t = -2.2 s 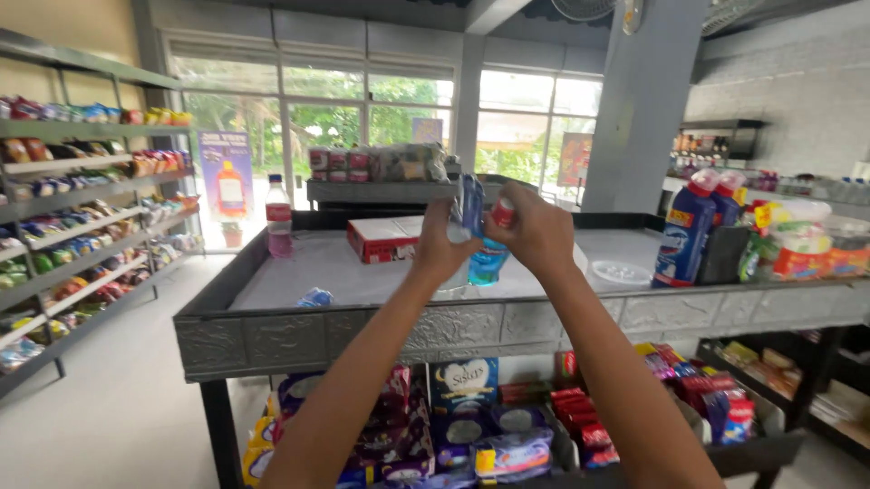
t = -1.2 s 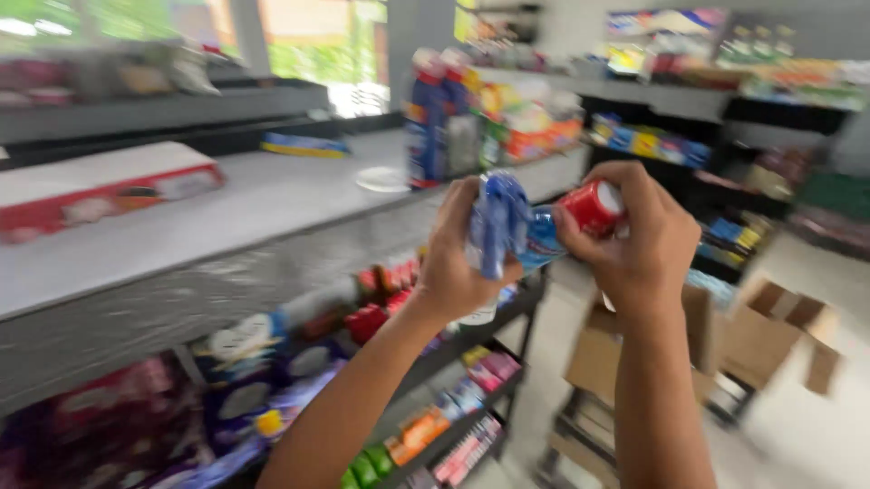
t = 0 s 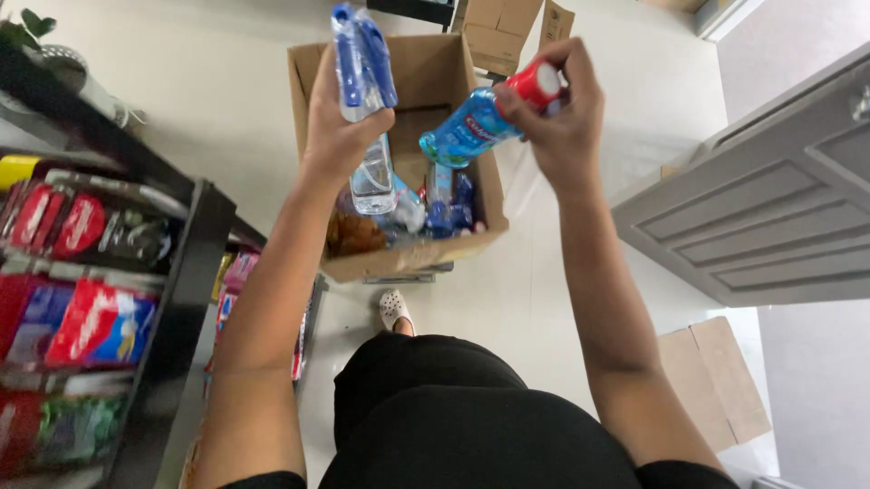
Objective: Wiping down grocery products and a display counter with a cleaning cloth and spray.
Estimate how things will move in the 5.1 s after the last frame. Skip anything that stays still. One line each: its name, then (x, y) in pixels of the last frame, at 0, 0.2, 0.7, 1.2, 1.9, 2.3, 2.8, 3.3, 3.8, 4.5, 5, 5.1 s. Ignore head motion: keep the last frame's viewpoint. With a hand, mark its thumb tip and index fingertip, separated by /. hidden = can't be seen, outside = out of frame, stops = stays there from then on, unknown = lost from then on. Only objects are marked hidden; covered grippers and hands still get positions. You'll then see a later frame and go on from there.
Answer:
pair of clear spray bottles with blue triggers: (367, 122) (371, 104) (363, 128) (361, 126) (351, 142) stops
blue Colgate mouthwash bottle with red cap: (483, 120) (443, 101) (395, 113) (401, 115) (380, 126) stops
translucent white plastic bottle: (525, 183) (482, 156) (446, 154) (419, 152) stops
orange cleaning cloth: (356, 234) (356, 234) (356, 234) (356, 234) (340, 222) (421, 123) (493, 85) (502, 97) (464, 132) (508, 257) outside outside
clear spray bottle with blue trigger: (439, 193) (439, 193) (439, 193) (439, 193) (439, 193) (439, 193) (439, 193) (445, 171) (477, 185) (454, 292) (413, 457) (439, 437)
left hand: (388, 113)/(355, 41) (390, 91)/(357, 29) (376, 111)/(355, 85) (384, 132)/(324, 83) (383, 260)/(360, 224) (426, 173)/(410, 149) (450, 219)/(434, 180) (444, 193)/(457, 168) (512, 151)/(481, 136) (510, 299)/(462, 280) outside/(404, 458) (427, 477)/(441, 445)
right hand: (498, 90)/(536, 76) (449, 59)/(479, 47) (382, 98)/(393, 68) (397, 104)/(397, 57) (419, 75)/(412, 66) (441, 149)/(415, 120) (513, 107)/(508, 88) (522, 119)/(516, 99) (483, 208)/(431, 170) (496, 289)/(480, 260) outside outside/(588, 467)

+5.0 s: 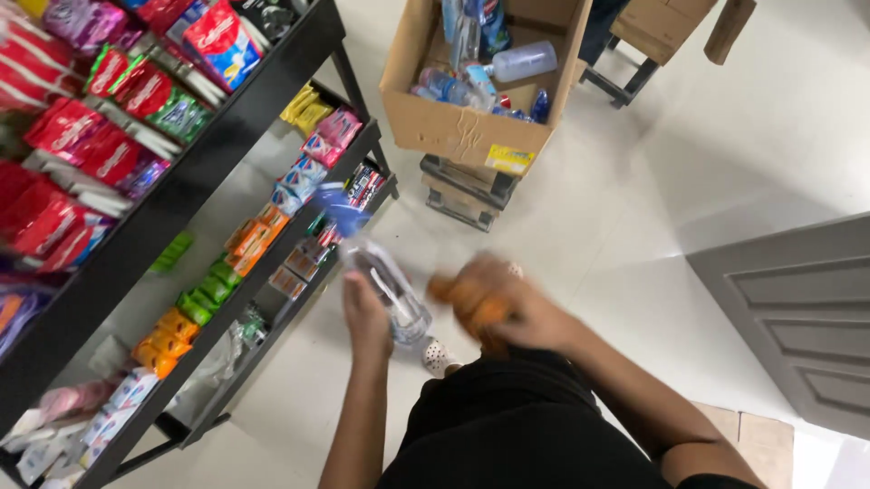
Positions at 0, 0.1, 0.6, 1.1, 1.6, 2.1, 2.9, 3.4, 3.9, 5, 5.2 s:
orange cleaning cloth: (473, 302) (488, 279) (493, 374) (622, 371) (554, 455) outside outside outside outside outside outside
clear spray bottle with blue trigger: (381, 278) (408, 289) (441, 314) (619, 474) (560, 477) outside outside outside outside outside outside
left hand: (350, 277)/(371, 263) (380, 284)/(405, 280) (406, 302)/(444, 286) (578, 416)/(606, 404) (541, 434)/(530, 414) (458, 477)/(472, 454) outside outside outside outside outside
right hand: (483, 332)/(475, 320) (483, 313)/(488, 258) (505, 388)/(488, 371) (615, 333)/(576, 317) (556, 436)/(527, 397) outside/(410, 455) outside outside outside outside outside

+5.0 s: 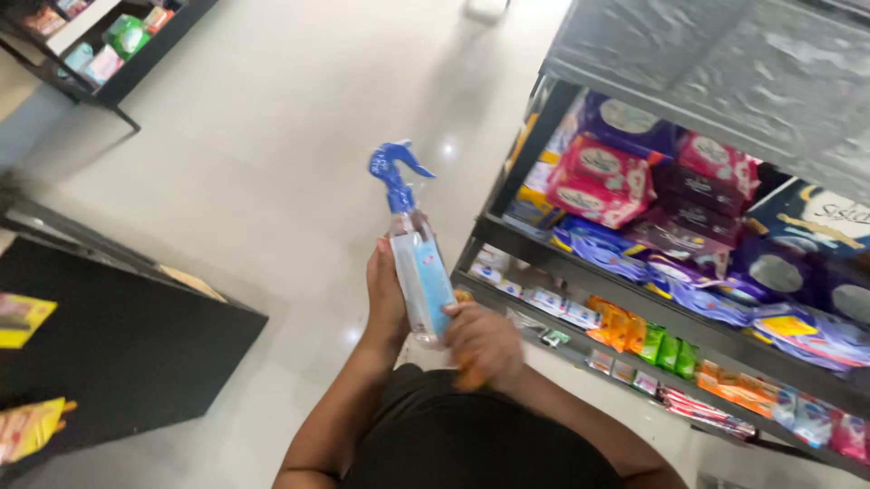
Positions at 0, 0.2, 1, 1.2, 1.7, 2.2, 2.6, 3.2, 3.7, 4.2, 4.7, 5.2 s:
orange cleaning cloth: (470, 360) (437, 305) (792, 236) outside outside outside outside (642, 43) outside outside (716, 74) outside
clear spray bottle with blue trigger: (416, 261) (382, 222) outside outside outside outside outside outside outside outside outside outside
left hand: (383, 241)/(424, 225) (334, 206)/(381, 185) outside outside outside outside outside outside outside outside outside outside
right hand: (480, 356)/(461, 364) (475, 261)/(468, 235) (775, 276)/(819, 210) outside outside outside outside (700, 95)/(648, 68) outside outside (781, 127)/(702, 93) outside

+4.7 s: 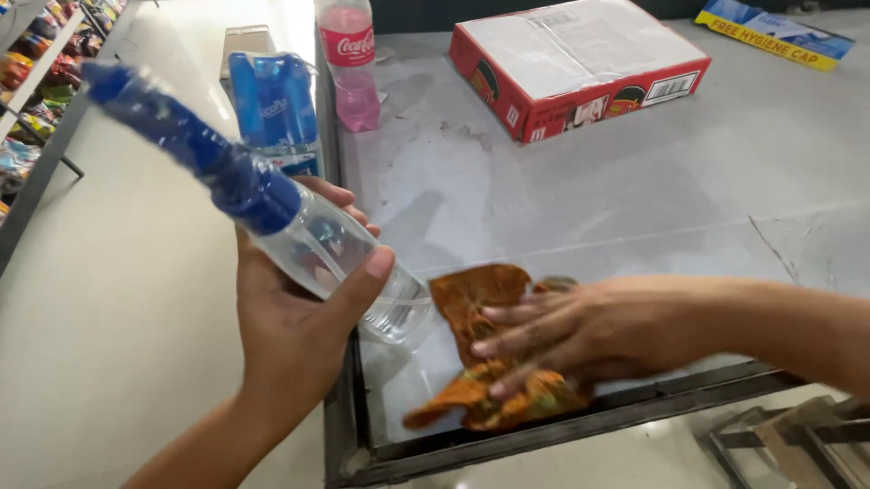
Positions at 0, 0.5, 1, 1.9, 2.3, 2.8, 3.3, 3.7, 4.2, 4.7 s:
orange cleaning cloth: (496, 350) (494, 285) (432, 162) (581, 253) (616, 131) (735, 304) (644, 117) (733, 306) (708, 87) (682, 213)
clear spray bottle with blue trigger: (306, 234) (301, 238) (264, 290) (551, 166) (512, 193) (573, 242) (585, 270) (511, 330) hidden hidden
wrapped pack of small blue bottles: (276, 120) (278, 134) (168, 163) (507, 69) (464, 96) (530, 131) (519, 170) (430, 197) hidden hidden
left hand: (386, 254)/(323, 192) (386, 249)/(320, 189) (335, 273)/(236, 230) (504, 196)/(444, 134) (462, 199)/(416, 167) (501, 208)/(465, 183) (504, 248)/(474, 223) (459, 289)/(410, 242) unknown
right hand: (564, 371)/(497, 381) (566, 269)/(512, 264) (455, 203)/(413, 188) (660, 266)/(602, 264) (637, 175)/(606, 167) (818, 343)/(747, 345) (680, 139)/(654, 124) (753, 155)/(713, 139) (743, 109)/(706, 89) (739, 200)/(712, 201)

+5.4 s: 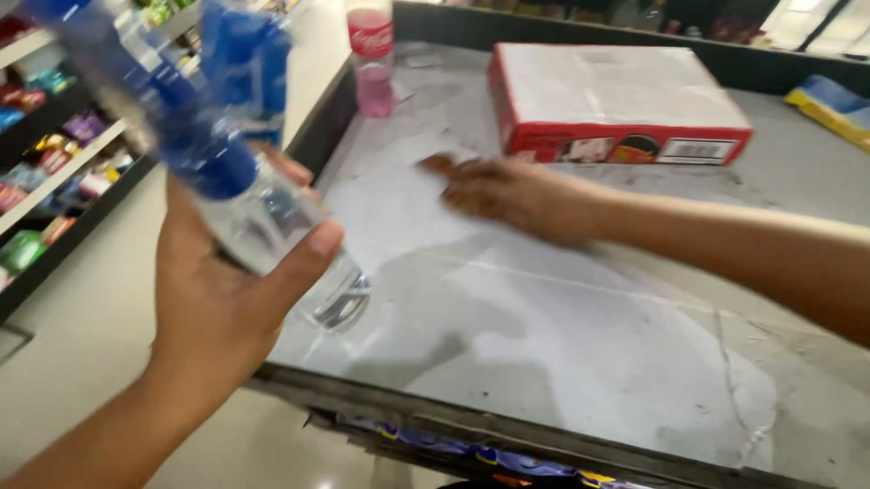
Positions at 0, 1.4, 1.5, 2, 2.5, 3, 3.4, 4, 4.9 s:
orange cleaning cloth: (469, 190) (445, 287) (427, 279) (434, 329) (573, 388) outside outside outside outside
clear spray bottle with blue trigger: (245, 204) (220, 251) (220, 252) (168, 267) (168, 267) hidden hidden hidden hidden
wrapped pack of small blue bottles: (247, 82) hidden hidden (164, 224) (280, 445) outside outside outside outside
left hand: (326, 230)/(267, 173) (231, 207)/(229, 140) (189, 202)/(238, 151) (148, 256)/(199, 195) (310, 476)/(281, 450) outside outside outside outside
right hand: (472, 223)/(443, 207) (393, 251)/(370, 236) (393, 263)/(357, 243) (376, 316)/(373, 295) (516, 453)/(487, 434) outside outside outside outside

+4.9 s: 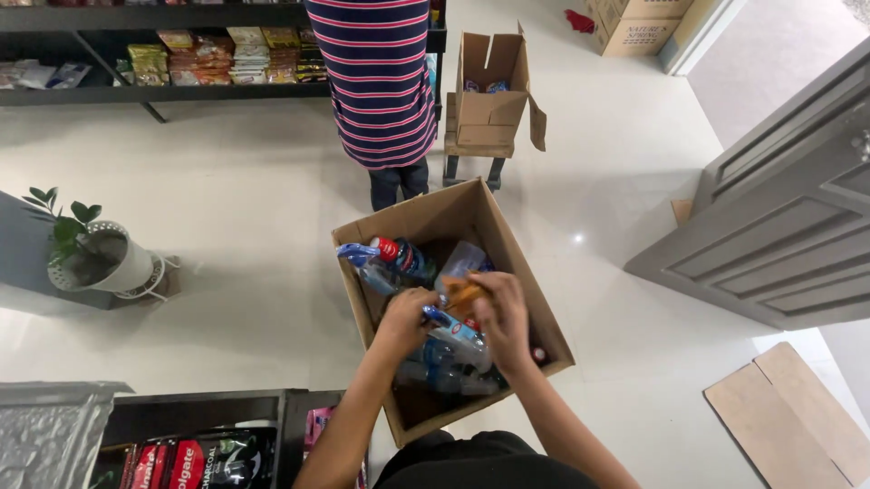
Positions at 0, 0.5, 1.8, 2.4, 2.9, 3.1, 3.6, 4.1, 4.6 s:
orange cleaning cloth: (464, 295) (522, 315) outside outside outside outside hidden hidden hidden
clear spray bottle with blue trigger: (459, 336) (465, 328) outside outside outside outside hidden hidden hidden
wrapped pack of small blue bottles: (503, 325) (488, 284) (488, 284) hidden hidden hidden hidden hidden hidden
left hand: (436, 322)/(437, 298) (525, 365)/(527, 338) outside outside outside outside unknown
right hand: (473, 301)/(470, 282) (545, 314)/(543, 314) outside outside outside outside unknown

